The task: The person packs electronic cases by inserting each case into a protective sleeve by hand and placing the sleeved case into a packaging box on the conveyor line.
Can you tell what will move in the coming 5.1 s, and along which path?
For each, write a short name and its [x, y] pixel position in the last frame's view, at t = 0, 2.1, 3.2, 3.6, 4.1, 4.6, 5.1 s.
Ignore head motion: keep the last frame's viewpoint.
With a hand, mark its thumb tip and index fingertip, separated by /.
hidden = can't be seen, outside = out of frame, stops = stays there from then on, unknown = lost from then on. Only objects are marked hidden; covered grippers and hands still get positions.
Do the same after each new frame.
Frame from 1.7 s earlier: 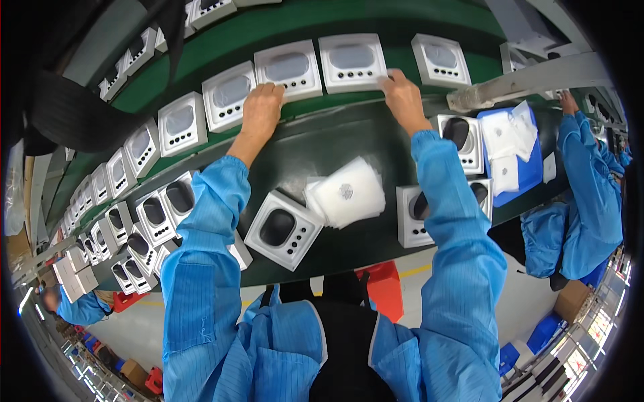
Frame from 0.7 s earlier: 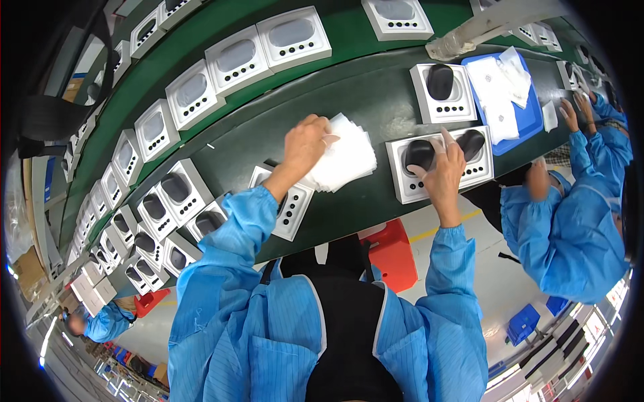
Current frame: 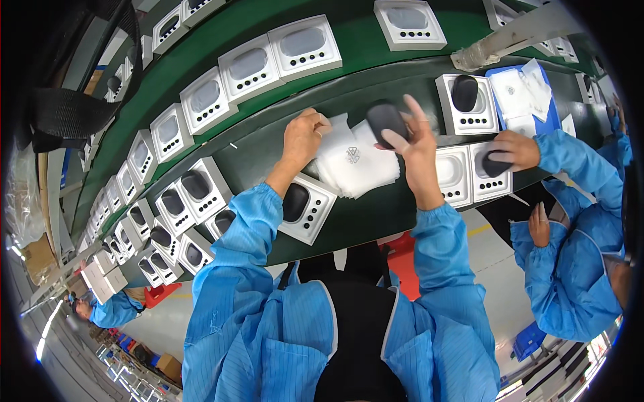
white packaging box: [452, 177] [452, 177] [452, 177] [447, 168] [445, 156] [450, 149] [467, 143]
black oval case: [386, 125] [360, 102] [412, 120] [343, 99] [323, 106] [421, 113] [502, 134]
translucent protective sleeve: [333, 136] [348, 133] [442, 113] [361, 97] [334, 103] [435, 111] [516, 133]
left hand: [326, 130]/[327, 128] [339, 118]/[339, 113] [367, 128]/[360, 109] [326, 103]/[309, 81] [310, 111]/[288, 85] [450, 152]/[463, 141] [453, 138]/[450, 120]
right hand: [393, 130]/[402, 103] [349, 132]/[354, 90] [428, 142]/[431, 121] [461, 190]/[448, 155] [448, 190]/[459, 160] [464, 175]/[457, 187] [467, 173]/[459, 187]

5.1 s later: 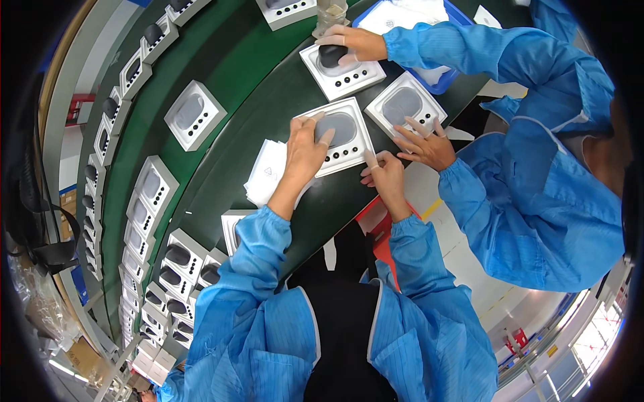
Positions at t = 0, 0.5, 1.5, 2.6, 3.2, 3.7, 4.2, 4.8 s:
white box with sleeved case: [194, 115] [194, 115] [185, 134] [152, 177] stops
white packaging box: [335, 137] [339, 131] [212, 103] [166, 147] stops
black oval case: [335, 129] [335, 121] [201, 110] [163, 146] stops
translucent protective sleeve: [335, 129] [335, 121] [201, 110] [163, 146] stops
white packaging box: [236, 229] [236, 229] [236, 229] [281, 211] [322, 130] [273, 85] [275, 82] [279, 73]
black oval case: [241, 243] [241, 243] [241, 243] [273, 209] [308, 127] [261, 86] stops
translucent protective sleeve: hidden hidden hidden [294, 132] [284, 153] [249, 161] stops
left hand: [330, 133]/[321, 117] [324, 141]/[321, 115] [206, 144]/[199, 142] [301, 145]/[293, 141] [284, 164]/[278, 165] [254, 169]/[255, 167] [257, 157]/[250, 162] [255, 155]/[248, 160]
right hand: [365, 152]/[368, 165] [371, 147]/[378, 159] [258, 77]/[254, 87] [297, 196]/[300, 189] [366, 125]/[365, 123] [305, 82]/[311, 77] [286, 78]/[271, 63] [285, 78]/[269, 59]

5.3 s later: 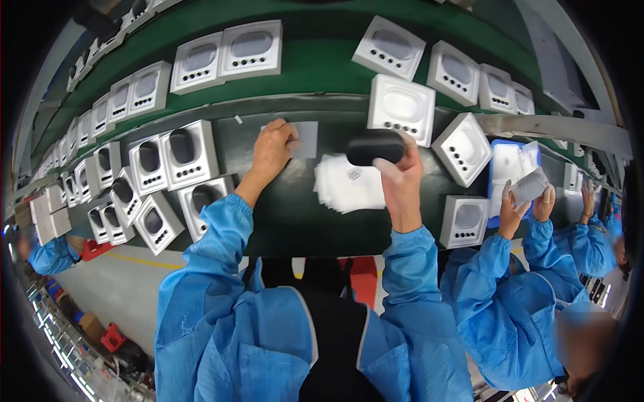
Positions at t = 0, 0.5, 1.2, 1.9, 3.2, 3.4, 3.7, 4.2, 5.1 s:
black oval case: [375, 149] [360, 155] [330, 136] [334, 128] [354, 127] [351, 130] [371, 134] [378, 132] [392, 114]
translucent protective sleeve: [296, 140] [286, 131] [290, 133] [295, 153] [328, 166] [340, 147] [357, 144] [376, 132] [391, 114]
left hand: [298, 146]/[291, 142] [303, 130]/[295, 130] [303, 138]/[300, 137] [312, 146]/[307, 128] [351, 127]/[357, 119] [369, 115]/[371, 98] [391, 128]/[396, 109] [378, 135]/[361, 111] [416, 107]/[438, 97]
right hand: [372, 166]/[395, 129] [376, 149]/[360, 138] [329, 139]/[337, 124] [340, 122]/[346, 107] [358, 160]/[373, 108] [350, 153]/[373, 109] [373, 138]/[385, 119] [420, 130]/[413, 123] [410, 137]/[437, 118]

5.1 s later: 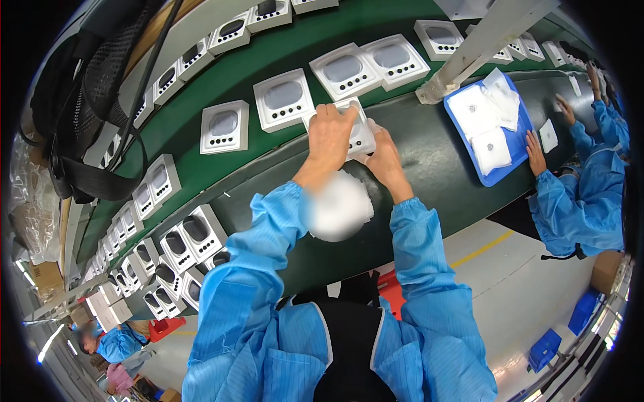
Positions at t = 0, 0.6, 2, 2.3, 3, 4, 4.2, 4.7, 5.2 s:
white packaging box: [344, 129] [344, 132] [135, 191] stops
black oval case: [332, 140] [340, 127] [131, 189] stops
translucent protective sleeve: [332, 140] [340, 127] [131, 189] stops
black oval case: [195, 228] [195, 228] [195, 228] [195, 228] [195, 228] [195, 228] [195, 228] [193, 217] [253, 148]
translucent protective sleeve: hidden hidden hidden hidden hidden hidden [290, 174] [277, 173] [263, 183]
left hand: [338, 126]/[351, 105] [329, 137]/[322, 119] [168, 287]/[161, 281] [173, 291]/[167, 287] [197, 264]/[193, 258] [342, 167]/[341, 167] [291, 182]/[288, 184] [283, 182]/[280, 179] [271, 172]/[263, 170]
right hand: [356, 152]/[373, 120] [358, 154]/[372, 122] [182, 146]/[186, 145] [195, 143]/[201, 138] [238, 184]/[240, 178] [382, 145]/[379, 140] [316, 142]/[312, 135] [201, 216]/[188, 196] [263, 134]/[269, 104]

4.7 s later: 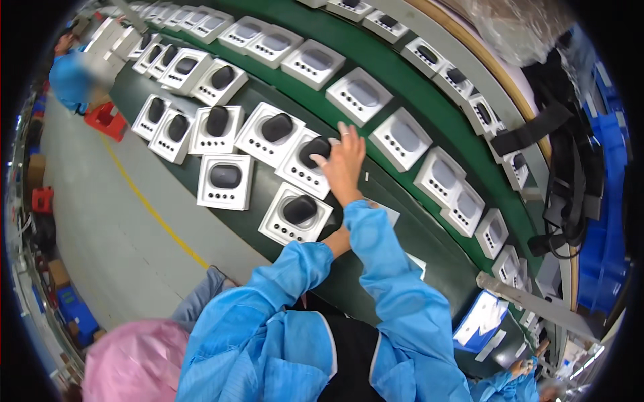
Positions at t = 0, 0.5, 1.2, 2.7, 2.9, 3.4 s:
black oval case: [315, 152] [449, 232] [412, 226] [471, 283] [470, 291] [448, 281]
translucent protective sleeve: [382, 213] [376, 209] [377, 210] [428, 272] [436, 289] [437, 279]
left hand: [378, 221]/[379, 218] [387, 212]/[387, 206] [385, 213]/[385, 210] [446, 257]/[448, 255] [451, 267]/[452, 264] [455, 261]/[457, 258]
right hand: [315, 157]/[333, 138] [458, 237]/[460, 219] [410, 229]/[420, 220] [463, 277]/[477, 267] [457, 290]/[478, 274] [446, 282]/[462, 270]

